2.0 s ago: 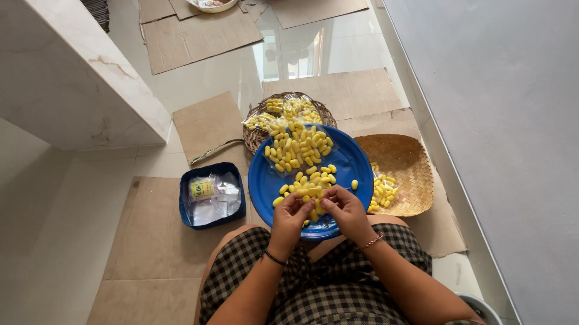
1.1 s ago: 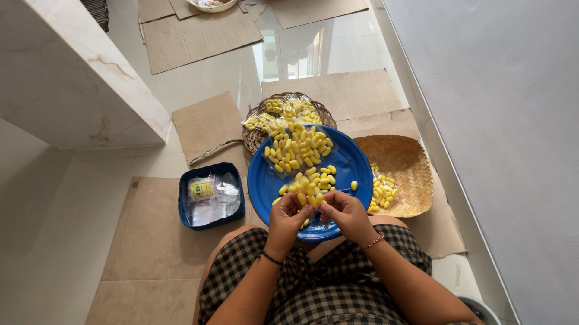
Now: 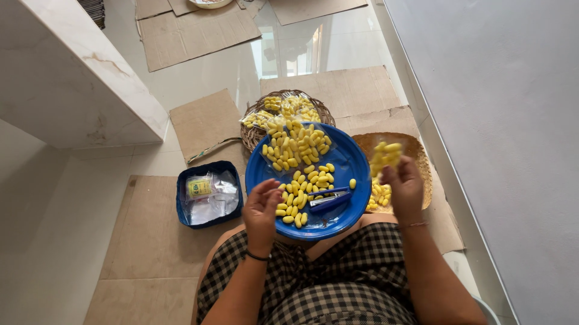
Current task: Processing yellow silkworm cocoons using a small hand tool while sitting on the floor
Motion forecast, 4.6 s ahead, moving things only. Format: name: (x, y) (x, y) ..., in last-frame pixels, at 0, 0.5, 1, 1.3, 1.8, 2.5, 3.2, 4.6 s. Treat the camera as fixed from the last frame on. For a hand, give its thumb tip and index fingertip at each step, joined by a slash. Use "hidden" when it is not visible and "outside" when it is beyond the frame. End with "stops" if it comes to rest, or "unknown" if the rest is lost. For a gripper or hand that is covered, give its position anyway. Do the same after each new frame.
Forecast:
small clear bag of yellow cocoons: (386, 156) (380, 190) stops
small clear bag of yellow cocoons: hidden hidden (301, 140) (299, 141) (296, 187) (299, 216) (298, 218) (295, 213)
left hand: (279, 195)/(274, 181) (270, 189)/(268, 181) (281, 194)/(283, 188) (279, 193)/(281, 186) (301, 203)/(280, 175) (296, 201)/(297, 200) (288, 198)/(298, 203) (288, 198)/(290, 198)
right hand: (387, 167)/(390, 160) (397, 169)/(404, 158) (306, 137)/(303, 129) (299, 136)/(300, 136) (295, 178)/(298, 178) (304, 203)/(305, 203) (306, 197)/(306, 197) (304, 202)/(305, 201)

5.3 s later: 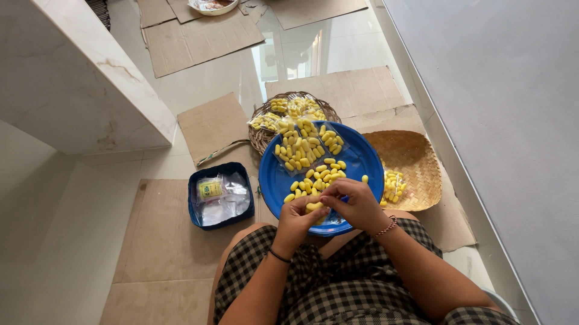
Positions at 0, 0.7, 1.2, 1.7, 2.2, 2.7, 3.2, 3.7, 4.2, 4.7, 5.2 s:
right hand: (321, 196)/(322, 197) (340, 178)/(339, 180) (344, 200)/(338, 181) (338, 211)/(333, 181) (334, 212)/(327, 187) (331, 208)/(326, 188) (327, 210)/(330, 191) (332, 210)/(327, 187) (330, 209)/(322, 192) (329, 208)/(323, 192) (333, 204)/(329, 186)

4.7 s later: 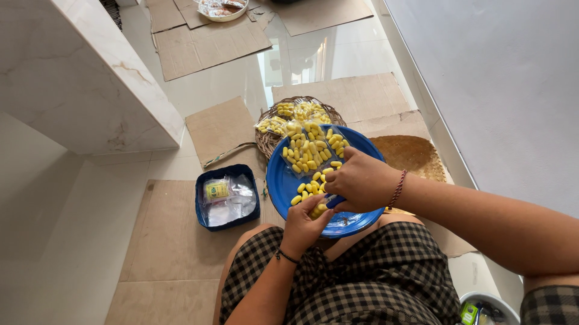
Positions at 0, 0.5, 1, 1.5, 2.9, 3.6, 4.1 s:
small clear bag of yellow cocoons: (318, 210) (322, 207) (314, 198) (323, 191) (335, 185) (337, 181) (343, 188)
blue stapler: (336, 200) (339, 196) (349, 191) hidden hidden hidden hidden
left hand: (334, 209)/(330, 195) (335, 209)/(330, 194) (321, 195)/(312, 185) (326, 187)/(314, 177) (340, 185)/(328, 167) (361, 192)/(335, 169) (349, 188)/(347, 180)
right hand: (334, 208)/(329, 193) (338, 204)/(335, 187) (341, 203)/(343, 178) (333, 205)/(327, 183) (343, 203)/(346, 198) (346, 193)/(354, 194) (345, 199)/(349, 194)

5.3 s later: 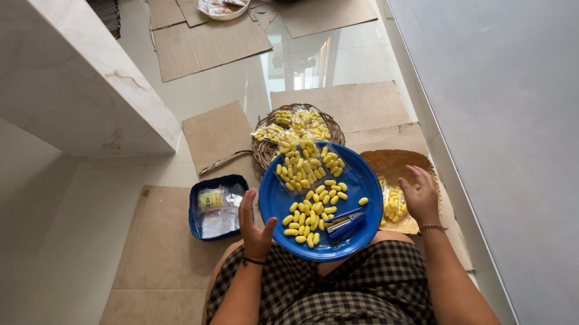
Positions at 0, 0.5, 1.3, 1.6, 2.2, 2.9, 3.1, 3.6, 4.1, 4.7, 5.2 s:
small clear bag of yellow cocoons: (298, 172) (298, 172) (309, 210) (313, 216) (315, 224) (315, 223) (314, 217) (316, 217) (319, 221) (318, 219) (316, 224)
left hand: (276, 217)/(253, 191) (264, 216)/(244, 191) (310, 209)/(309, 200) (315, 211)/(315, 204) (314, 207)/(317, 213) (315, 207)/(318, 207) (311, 205)/(315, 205) (310, 203)/(315, 204) (316, 209)/(314, 204) (323, 210)/(316, 199) (321, 210)/(316, 206)
right hand: (399, 176)/(407, 165) (311, 165)/(305, 150) (309, 205)/(309, 207) (317, 212)/(315, 205) (322, 215)/(321, 211) (324, 216)/(323, 213) (326, 213)/(324, 197) (326, 208)/(327, 212) (327, 208)/(330, 214) (325, 206)/(324, 205) (327, 205)/(327, 208)

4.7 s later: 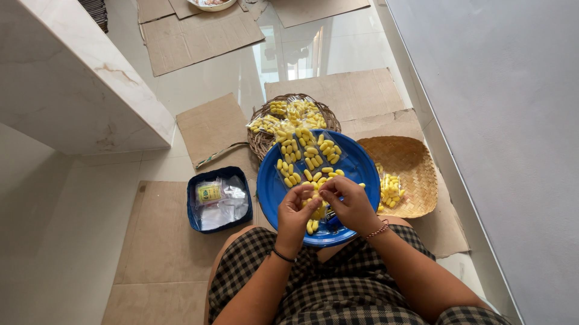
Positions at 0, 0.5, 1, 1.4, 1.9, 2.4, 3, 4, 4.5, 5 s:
small clear bag of yellow cocoons: (316, 206) (314, 211) (306, 208) (302, 205) (303, 205) (304, 207) (306, 207) stops
blue stapler: (335, 218) (335, 218) (342, 216) (344, 199) (340, 197) (335, 199) stops
left hand: (321, 197)/(313, 186) (318, 196)/(313, 193) (313, 195)/(308, 192) (312, 194)/(307, 189) (320, 199)/(315, 193) (321, 201)/(317, 194) (321, 204)/(318, 193) (320, 198)/(319, 190) (320, 200)/(320, 191) (321, 199)/(323, 193)
right hand: (322, 192)/(321, 192) (324, 191)/(325, 195) (338, 224)/(334, 204) (345, 211)/(341, 193) (333, 214)/(334, 183) (332, 211)/(324, 190) (333, 208)/(327, 191) (335, 209)/(332, 188) (331, 212)/(327, 187) (333, 208)/(326, 187)

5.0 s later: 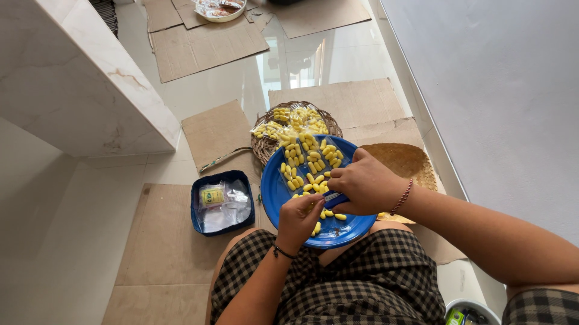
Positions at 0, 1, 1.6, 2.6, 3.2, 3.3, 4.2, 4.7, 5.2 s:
small clear bag of yellow cocoons: (311, 209) (314, 208) (309, 203) (319, 195) (333, 189) (339, 193) (357, 197) (410, 178) (395, 188)
blue stapler: (336, 199) (334, 202) (335, 197) (346, 203) (365, 201) (360, 196) stops
left hand: (323, 200)/(325, 195) (329, 211)/(325, 192) (326, 208)/(320, 186) (314, 183)/(312, 176) (336, 191)/(335, 177) (338, 193)/(334, 176) (361, 203)/(355, 194) (301, 183)/(300, 178) (275, 170)/(274, 162)
right hand: (334, 209)/(328, 189) (333, 208)/(334, 193) (331, 210)/(329, 184) (333, 207)/(329, 190) (343, 205)/(347, 196) (349, 201)/(355, 188) (354, 212)/(357, 206) (412, 189)/(413, 186) (393, 194)/(403, 180)

